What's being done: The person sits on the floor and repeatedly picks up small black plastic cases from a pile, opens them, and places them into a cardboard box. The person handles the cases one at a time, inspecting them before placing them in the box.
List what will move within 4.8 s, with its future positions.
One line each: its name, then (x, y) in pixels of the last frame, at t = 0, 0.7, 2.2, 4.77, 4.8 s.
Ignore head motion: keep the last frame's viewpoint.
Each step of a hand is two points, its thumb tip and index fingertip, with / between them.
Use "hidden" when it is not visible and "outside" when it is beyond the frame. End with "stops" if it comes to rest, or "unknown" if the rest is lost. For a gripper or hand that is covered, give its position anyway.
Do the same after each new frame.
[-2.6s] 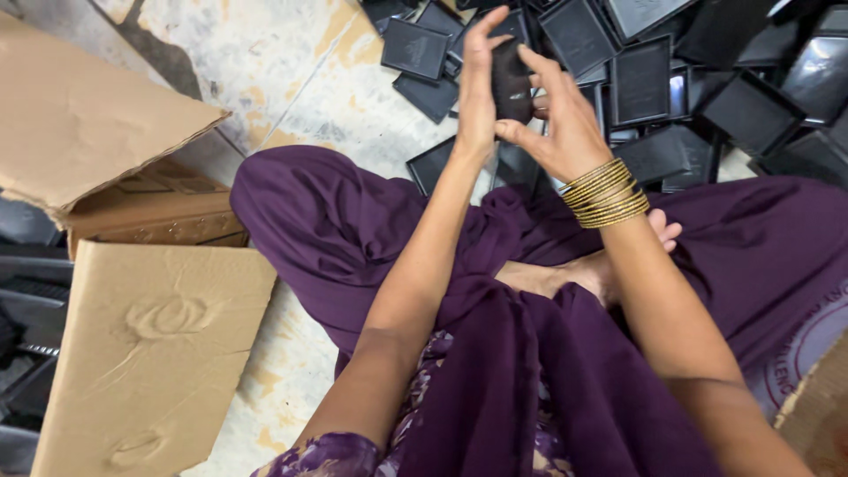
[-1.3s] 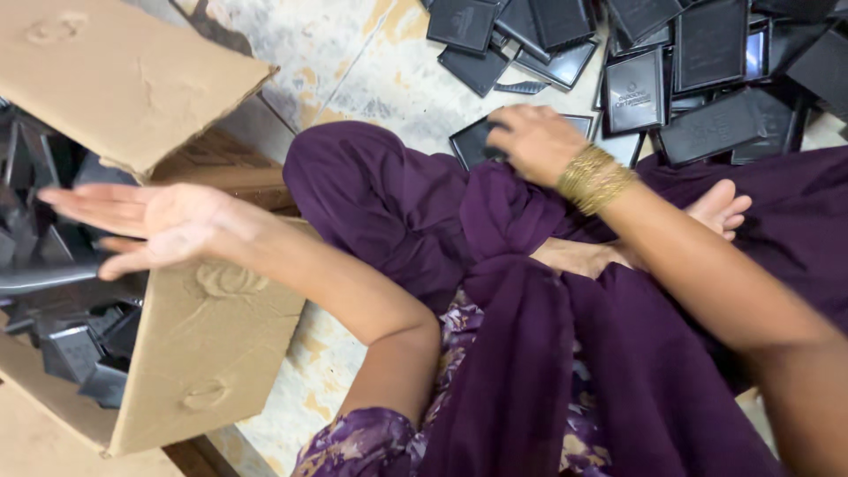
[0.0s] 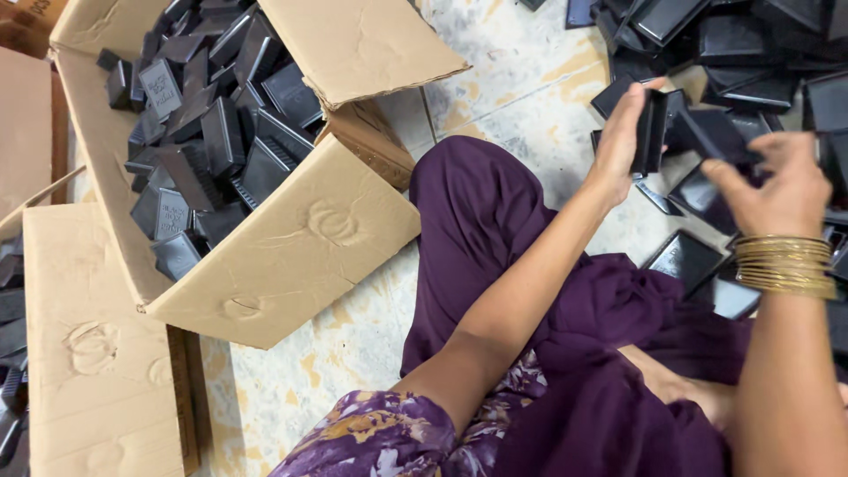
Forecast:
black plastic case: (649, 130) (594, 112) (674, 145) (358, 228) (358, 228)
black plastic case lid: (713, 138) (763, 181) hidden hidden hidden
left hand: (639, 83)/(670, 75) (548, 90)/(597, 81) (650, 104)/(678, 103) (612, 104)/(608, 60) (620, 121)/(619, 70)
right hand: (713, 177)/(756, 155) (814, 186)/(800, 176) (665, 175)/(708, 132) unknown

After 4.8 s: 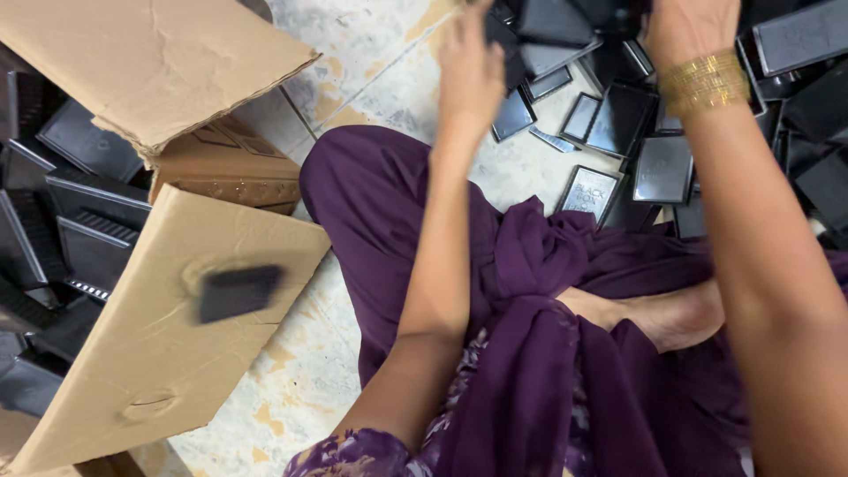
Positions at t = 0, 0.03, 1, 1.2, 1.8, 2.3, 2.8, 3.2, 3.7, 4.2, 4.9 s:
black plastic case: (238, 293) (238, 293) (355, 348) (288, 333) outside hidden hidden hidden hidden hidden hidden
black plastic case with ribbed edge: hidden hidden hidden hidden hidden (608, 201) (596, 204) (587, 183) (588, 189) (583, 171) (604, 126)
black plastic case lid: hidden hidden hidden hidden hidden hidden hidden hidden (690, 113) (679, 114) (638, 112)
left hand: (491, 47)/outside (503, 63)/(488, 8) (372, 364)/(351, 328) (356, 339)/(352, 313) outside (612, 192)/(587, 152) (587, 224)/(599, 172) (571, 192)/(603, 169) (573, 212)/(597, 153) (565, 196)/(602, 151) (596, 94)/(616, 74)

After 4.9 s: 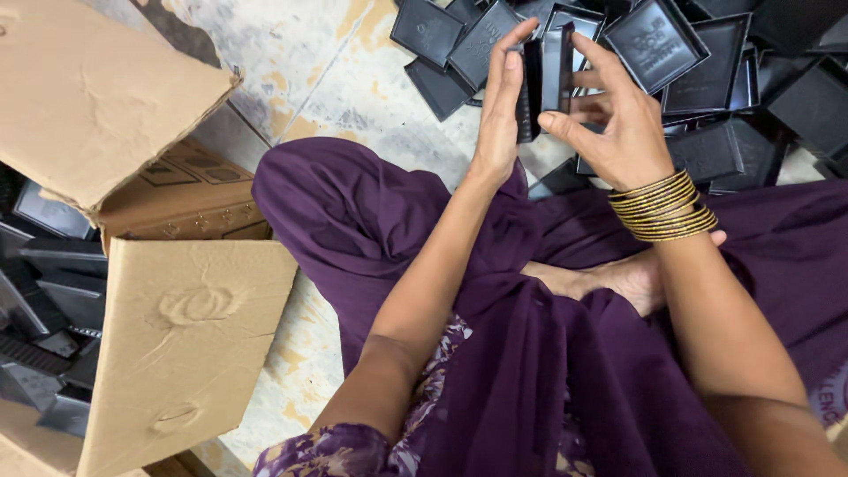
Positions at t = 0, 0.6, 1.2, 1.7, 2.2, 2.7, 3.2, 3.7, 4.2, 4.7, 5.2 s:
black plastic case with ribbed edge: (529, 90) (530, 77) (435, 115) (392, 129) stops
black plastic case: (572, 34) (572, 34) (572, 34) (501, 79) (467, 57) (497, 62) (489, 67) (480, 70) stops
left hand: (512, 58)/(535, 29) (480, 54)/(508, 29) (465, 66)/(414, 75) (460, 34)/(486, 24) (436, 22)/outside (462, 28)/(498, 4) (453, 29)/(484, 4) (444, 32)/(483, 8) (448, 39)/(479, 12) (441, 41)/(475, 10) (445, 41)/(470, 9)
right hand: (540, 128)/(575, 39) (541, 118)/(569, 57) (538, 136)/(545, 90) (531, 127)/(533, 113) outside (500, 95)/(547, 10) (502, 93)/(529, 15) (493, 102)/(513, 14) (497, 104)/(515, 12) (489, 110)/(504, 20) (496, 98)/(508, 17)

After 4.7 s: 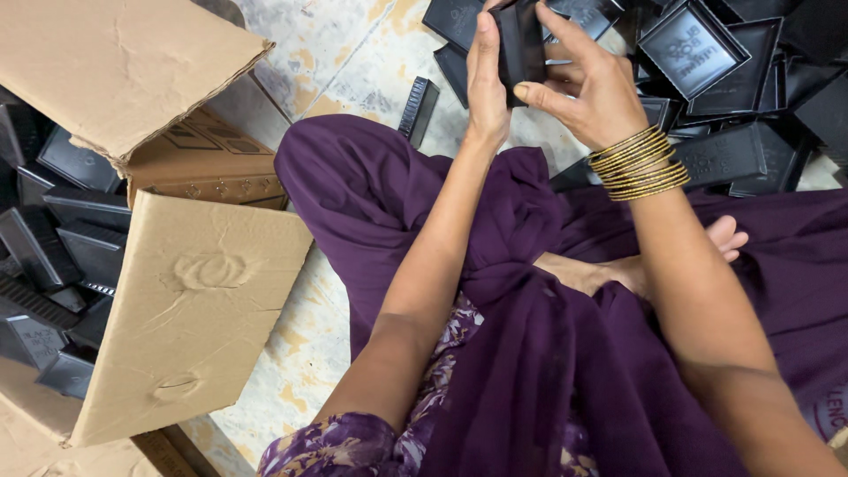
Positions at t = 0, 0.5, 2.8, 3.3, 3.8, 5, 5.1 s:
black plastic case: hidden hidden (516, 44) (535, 39) (560, 35) (530, 45) (527, 47)
left hand: (478, 24)/outside (481, 24)/outside (261, 133)/(177, 114) (531, 56)/outside (520, 5)/outside (530, 0)/(526, 4) (523, 4)/(513, 16)

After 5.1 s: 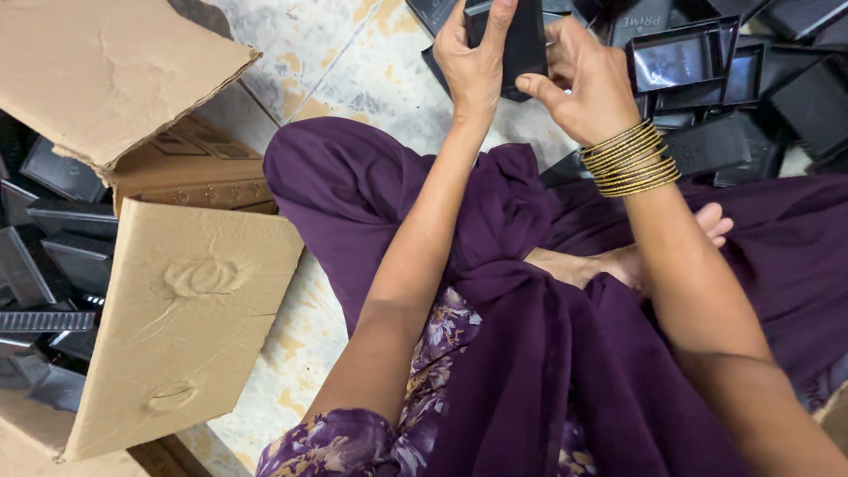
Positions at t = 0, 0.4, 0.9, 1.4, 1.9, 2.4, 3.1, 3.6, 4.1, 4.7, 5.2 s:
black plastic case: hidden hidden hidden (487, 35) (446, 24) (454, 32) (508, 39) (510, 40) (500, 45) outside hidden
left hand: outside/(496, 12) (512, 0)/(510, 1) outside outside/(488, 1) outside outside (476, 5)/outside (483, 4)/outside outside/(478, 7) (49, 196)/(50, 133) outside/(446, 6)
right hand: (525, 83)/(541, 44) (531, 58)/(545, 50) (616, 76)/(641, 51) (507, 88)/(521, 54) (540, 45)/(550, 30) (578, 95)/(600, 51) (500, 69)/(544, 2) (499, 81)/(539, 7) (495, 85)/(511, 32) (503, 125)/(529, 81) (517, 94)/(546, 45)

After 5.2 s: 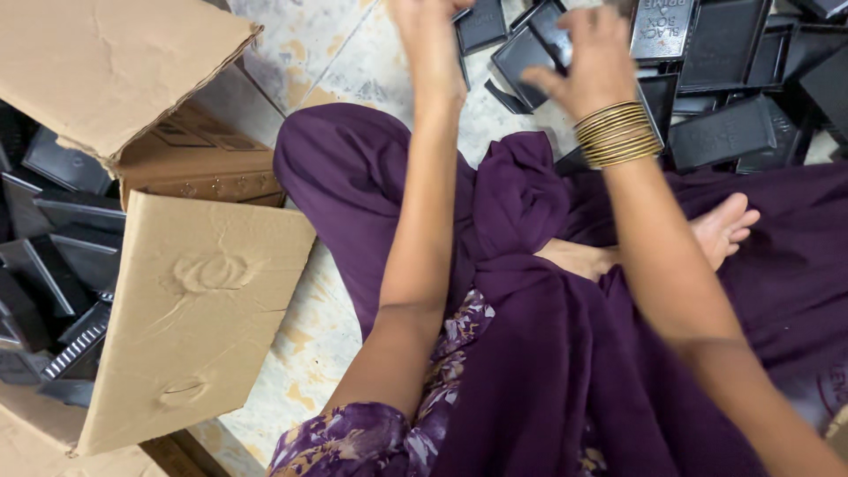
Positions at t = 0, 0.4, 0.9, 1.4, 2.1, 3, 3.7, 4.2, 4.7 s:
black plastic case: (527, 66) (546, 40) (569, 11) (539, 15) (530, 8) (520, 41) (69, 199) (72, 194) hidden
left hand: outside (491, 8)/outside outside outside outside outside/(477, 13) (87, 183)/(11, 191) (74, 167)/(21, 182) outside
right hand: (532, 79)/(563, 28) (548, 64)/(572, 24) (583, 16)/outside (538, 45)/outside (524, 53)/outside (516, 72)/(527, 39) (476, 97)/(467, 48) unknown

